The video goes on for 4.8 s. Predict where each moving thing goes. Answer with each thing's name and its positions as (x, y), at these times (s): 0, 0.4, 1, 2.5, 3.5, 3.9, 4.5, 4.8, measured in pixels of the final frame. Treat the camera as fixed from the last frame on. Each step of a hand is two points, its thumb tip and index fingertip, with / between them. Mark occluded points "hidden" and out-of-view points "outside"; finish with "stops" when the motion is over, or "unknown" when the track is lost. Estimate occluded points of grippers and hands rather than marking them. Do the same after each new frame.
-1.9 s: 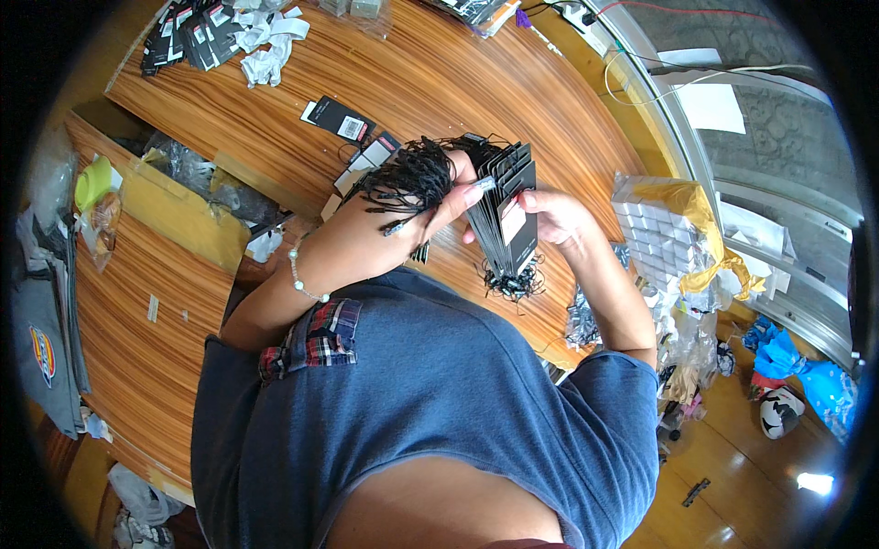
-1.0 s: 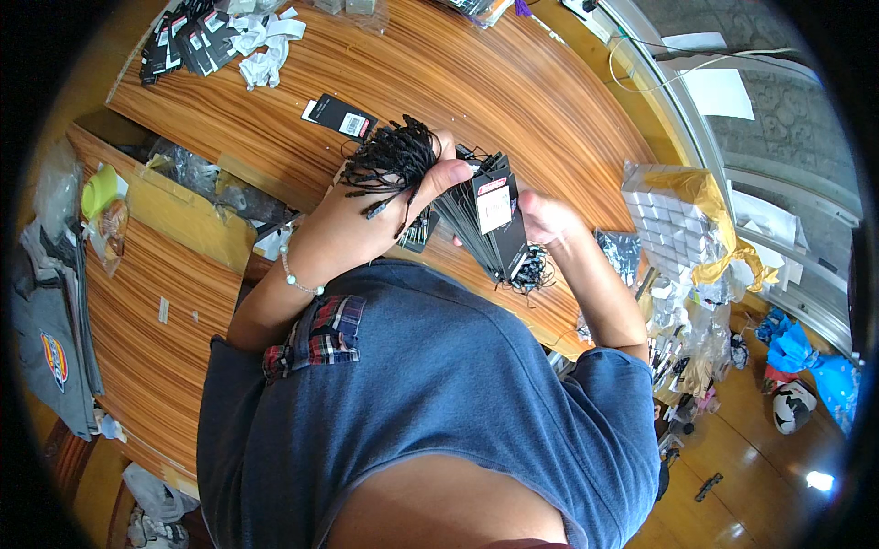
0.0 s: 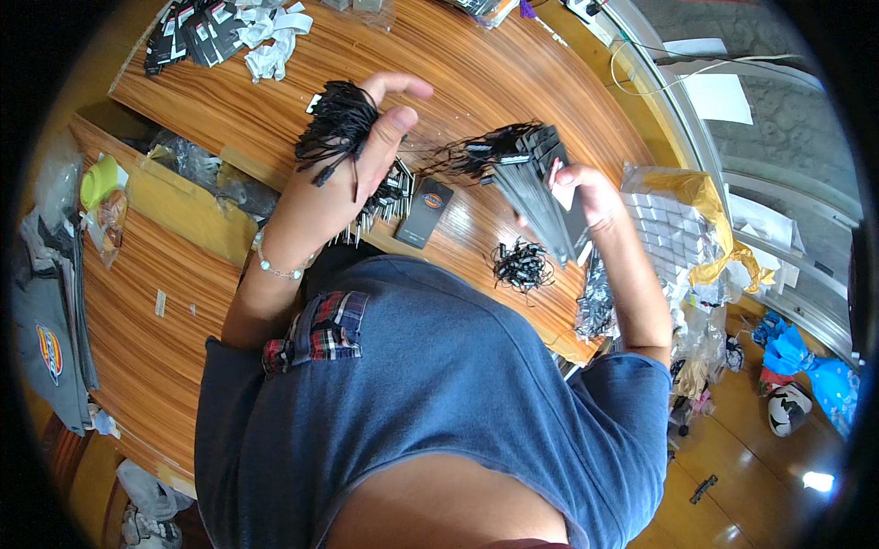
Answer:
large bundle of black stringed hang tags: (360, 172) (321, 179) (331, 217) (283, 182) (241, 153) (264, 95) (187, 159) (165, 150)
fanned stack of black hang tags: (540, 189) (629, 112) outside (378, 197) (348, 221) (304, 191) hidden hidden
left hand: (414, 105)/(422, 118) (363, 104)/(376, 156) (332, 92)/(345, 136) (242, 66)/(270, 88) outside/(275, 53) outside/(264, 13) unknown
right hand: (563, 178)/(519, 181) (638, 68)/(620, 76) unknown

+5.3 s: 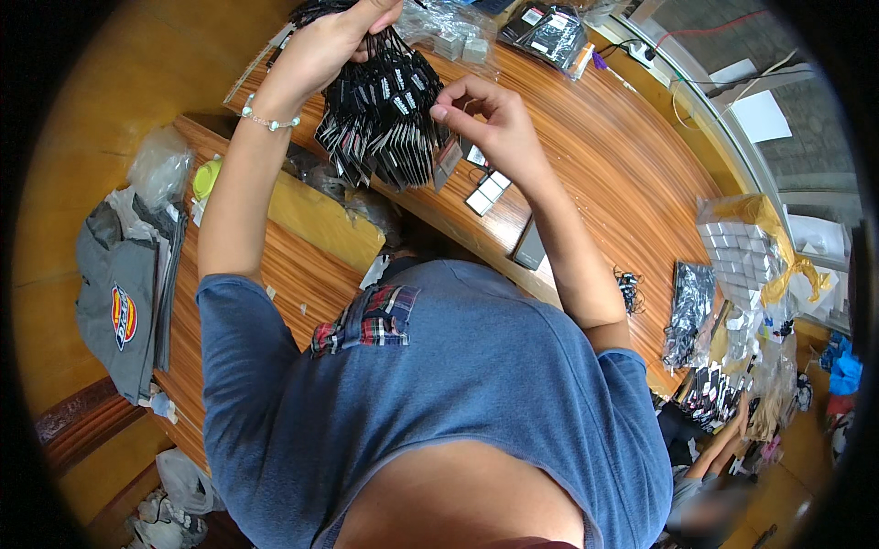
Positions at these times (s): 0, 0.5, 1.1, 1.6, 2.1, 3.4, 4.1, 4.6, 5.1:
large bundle of black stringed hang tags: (382, 113) (419, 104) (461, 128) (451, 133) (412, 128) (422, 133) (418, 134) (424, 140) (438, 134)
left hand: outside/(372, 36) outside/(412, 30) (513, 14)/(476, 52) (465, 36)/(448, 67) (414, 44)/(408, 80) (437, 69)/(438, 101) (433, 61)/(425, 98) (445, 62)/(445, 101) (473, 103)/(490, 76)
right hand: (435, 112)/(442, 111) (501, 112)/(495, 114) (504, 67)/(481, 85) (478, 95)/(474, 113) (463, 91)/(456, 105) (438, 57)/(432, 58) (455, 108)/(457, 104) (428, 119)/(443, 87) (438, 106)/(426, 73)

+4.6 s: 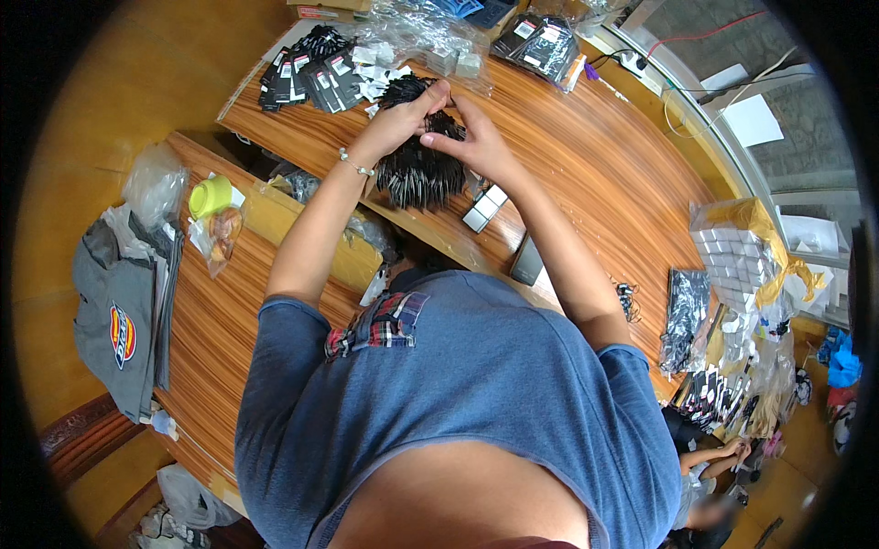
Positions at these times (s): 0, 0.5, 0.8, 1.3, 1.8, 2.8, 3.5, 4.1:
large bundle of black stringed hang tags: (420, 162) (434, 156) (445, 165) (496, 155) (625, 213) (652, 273) (643, 271) (624, 268)
left hand: (440, 82)/(440, 121) (469, 126)/(485, 97) (458, 102)/(473, 83) (532, 71)/(538, 70) (713, 135)/(683, 152) (671, 132)/(671, 138) (655, 220)/(653, 221) (650, 222)/(637, 225)
right hand: (424, 141)/(437, 107) (434, 129)/(420, 94) (444, 109)/(428, 101) (519, 88)/(505, 106) (656, 154)/(635, 173) (684, 222)/(670, 245) (662, 237)/(659, 264) (644, 238)/(654, 268)

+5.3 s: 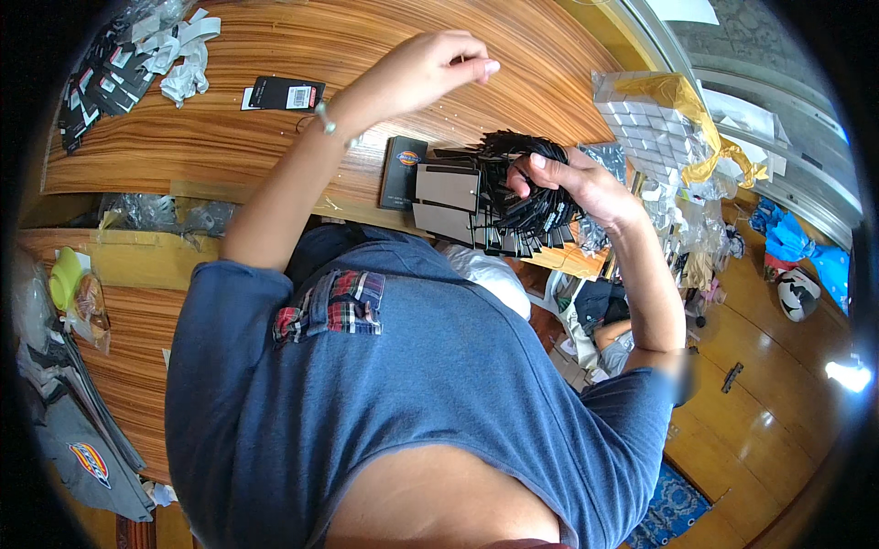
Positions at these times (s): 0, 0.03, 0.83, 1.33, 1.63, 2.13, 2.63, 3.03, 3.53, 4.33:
large bundle of black stringed hang tags: (505, 195) (505, 194) (513, 188) (513, 191) (514, 191) (565, 203) (574, 123) (581, 102) (546, 94) (525, 77)
left hand: (498, 90)/(485, 93) (503, 108)/(493, 106) (547, 118)/(541, 160) (547, 122)/(540, 100) (562, 106)/(562, 87) (691, 89)/(681, 90) (725, 95)/(728, 85) (701, 72)/(711, 70) (665, 28)/(673, 24) outside
right hand: (530, 153)/(534, 189) (531, 151)/(533, 186) (523, 140)/(516, 170) (520, 143)/(510, 171) (519, 147)/(508, 164) (619, 123)/(616, 155) (652, 94)/(626, 60) (673, 94)/(665, 50) (609, 41)/(587, 40) (599, 13)/(573, 16)

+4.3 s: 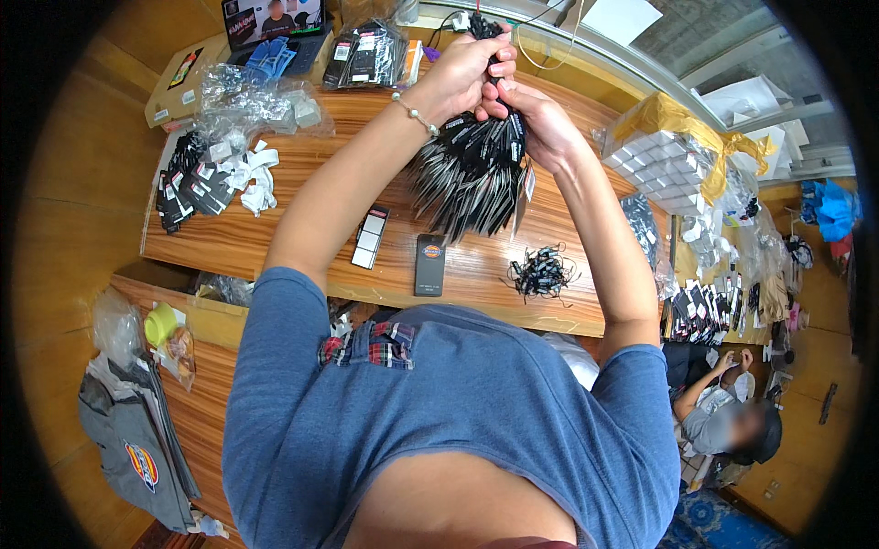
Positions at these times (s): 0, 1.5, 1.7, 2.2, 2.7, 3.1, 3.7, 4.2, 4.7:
large bundle of black stringed hang tags: (474, 162) (472, 176) (469, 173) (469, 168) (457, 154) (463, 104) (452, 136) (446, 139) (454, 143)
black hang tag with barcode sticker: (335, 210) (335, 210) (335, 210) (335, 210) (335, 210) (335, 210) (335, 210) (326, 209) (326, 170)
left hand: (509, 41)/(511, 49) (475, 98)/(487, 124) (484, 100)/(494, 117) (474, 91)/(499, 104) (486, 79)/(493, 104) (483, 70)/(486, 92) (464, 82)/(472, 97) (457, 87)/(469, 104) (465, 87)/(473, 104)
right hand: (502, 81)/(487, 95) (467, 115)/(464, 129) (469, 116)/(467, 131) (470, 114)/(464, 130) (508, 123)/(514, 100) (371, 162)/(364, 149) (361, 209)/(359, 211) (354, 234)/(348, 230) (338, 192)/(338, 189)

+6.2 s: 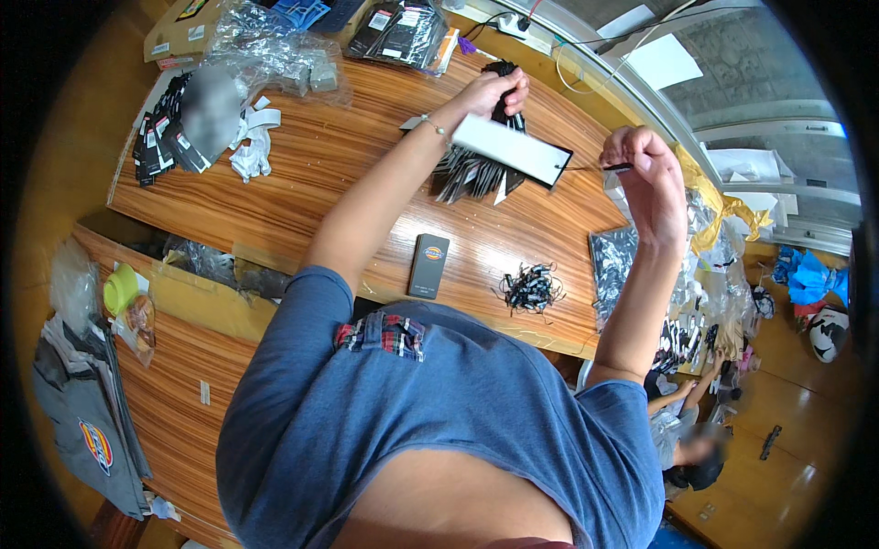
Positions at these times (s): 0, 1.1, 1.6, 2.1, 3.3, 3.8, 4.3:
large bundle of black stringed hang tags: (481, 154) (483, 149) (484, 148) (486, 149) (244, 208) (229, 226) (223, 227)
black hang tag with barcode sticker: (511, 151) (514, 166) (515, 169) (516, 174) hidden hidden hidden
left hand: (522, 73)/(519, 93) (531, 83)/(528, 102) (535, 84)/(534, 106) (534, 92)/(536, 110) (190, 111)/(209, 135) (155, 173)/(176, 187) (176, 175)/(197, 190)
right hand: (637, 157)/(632, 157) (554, 113)/(548, 102) (536, 81)/(536, 74) (526, 69)/(525, 62) outside (656, 303)/(696, 263) (343, 121)/(343, 117)

